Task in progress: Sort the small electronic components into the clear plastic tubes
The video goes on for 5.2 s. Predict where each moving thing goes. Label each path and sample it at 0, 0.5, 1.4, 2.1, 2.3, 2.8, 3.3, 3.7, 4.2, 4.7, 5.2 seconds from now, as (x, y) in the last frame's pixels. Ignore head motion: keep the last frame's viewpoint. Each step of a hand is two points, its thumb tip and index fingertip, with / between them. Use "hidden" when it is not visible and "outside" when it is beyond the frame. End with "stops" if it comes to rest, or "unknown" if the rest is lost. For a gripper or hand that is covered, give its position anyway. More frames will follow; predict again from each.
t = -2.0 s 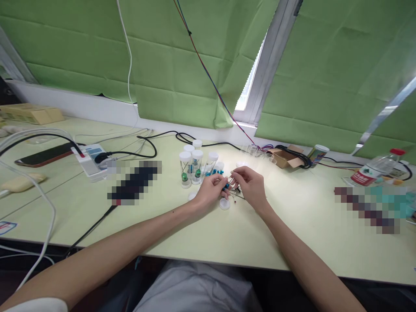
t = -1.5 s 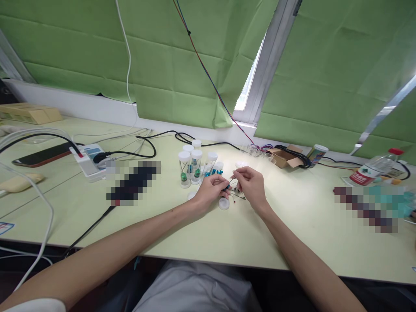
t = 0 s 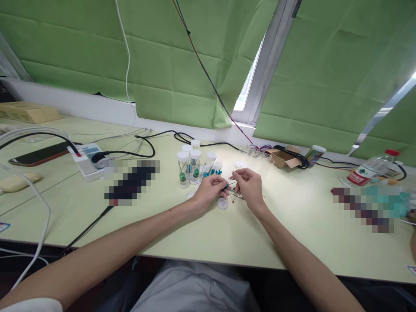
right hand: (232, 171)/(234, 176) (232, 171)/(234, 176) (232, 171)/(234, 177) (232, 171)/(234, 176) (232, 171)/(234, 176) (232, 171)/(233, 176) (231, 173)/(230, 177) (233, 171)/(232, 175) (231, 173)/(236, 181) (228, 183)/(237, 189) (229, 188)/(234, 194)

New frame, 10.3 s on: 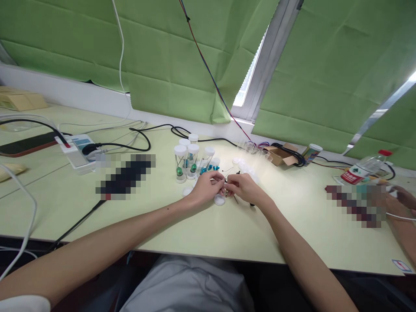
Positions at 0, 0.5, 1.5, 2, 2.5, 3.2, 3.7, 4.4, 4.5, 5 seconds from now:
right hand: (225, 186)/(232, 191) (226, 186)/(231, 191) (226, 186)/(228, 191) (226, 185)/(228, 190) (227, 180)/(229, 188) (225, 183)/(227, 191) (225, 183)/(227, 191) (226, 181)/(228, 191) (227, 180)/(229, 189) (229, 171)/(228, 177)

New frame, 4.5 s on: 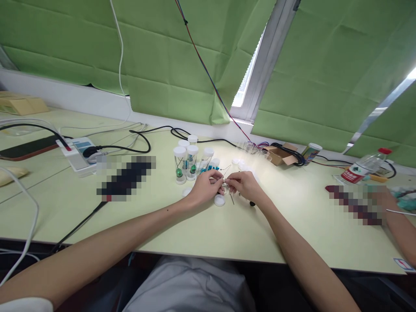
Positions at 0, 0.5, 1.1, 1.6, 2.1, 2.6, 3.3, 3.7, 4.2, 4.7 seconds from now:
right hand: (227, 180)/(228, 189) (228, 171)/(227, 177) (227, 174)/(225, 180) (227, 175)/(224, 181) (226, 175)/(223, 181) (226, 175)/(223, 181) (226, 176)/(222, 181) (226, 176)/(222, 182) (226, 176)/(223, 181) (226, 172)/(223, 178)

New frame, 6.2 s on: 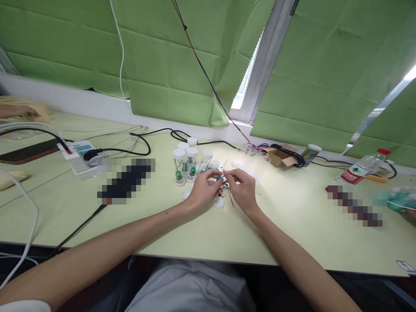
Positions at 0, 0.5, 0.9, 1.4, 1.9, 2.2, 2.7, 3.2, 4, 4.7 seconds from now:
left hand: (228, 177)/(224, 176) (227, 176)/(224, 174) (227, 176)/(223, 174) (227, 177)/(225, 175) (230, 179)/(228, 179) (231, 179)/(227, 181) (231, 178)/(226, 181) (231, 178)/(226, 182) (231, 178)/(225, 183) (231, 180)/(225, 187)
right hand: (226, 172)/(223, 177) (230, 170)/(228, 177) (230, 169)/(234, 182) stops

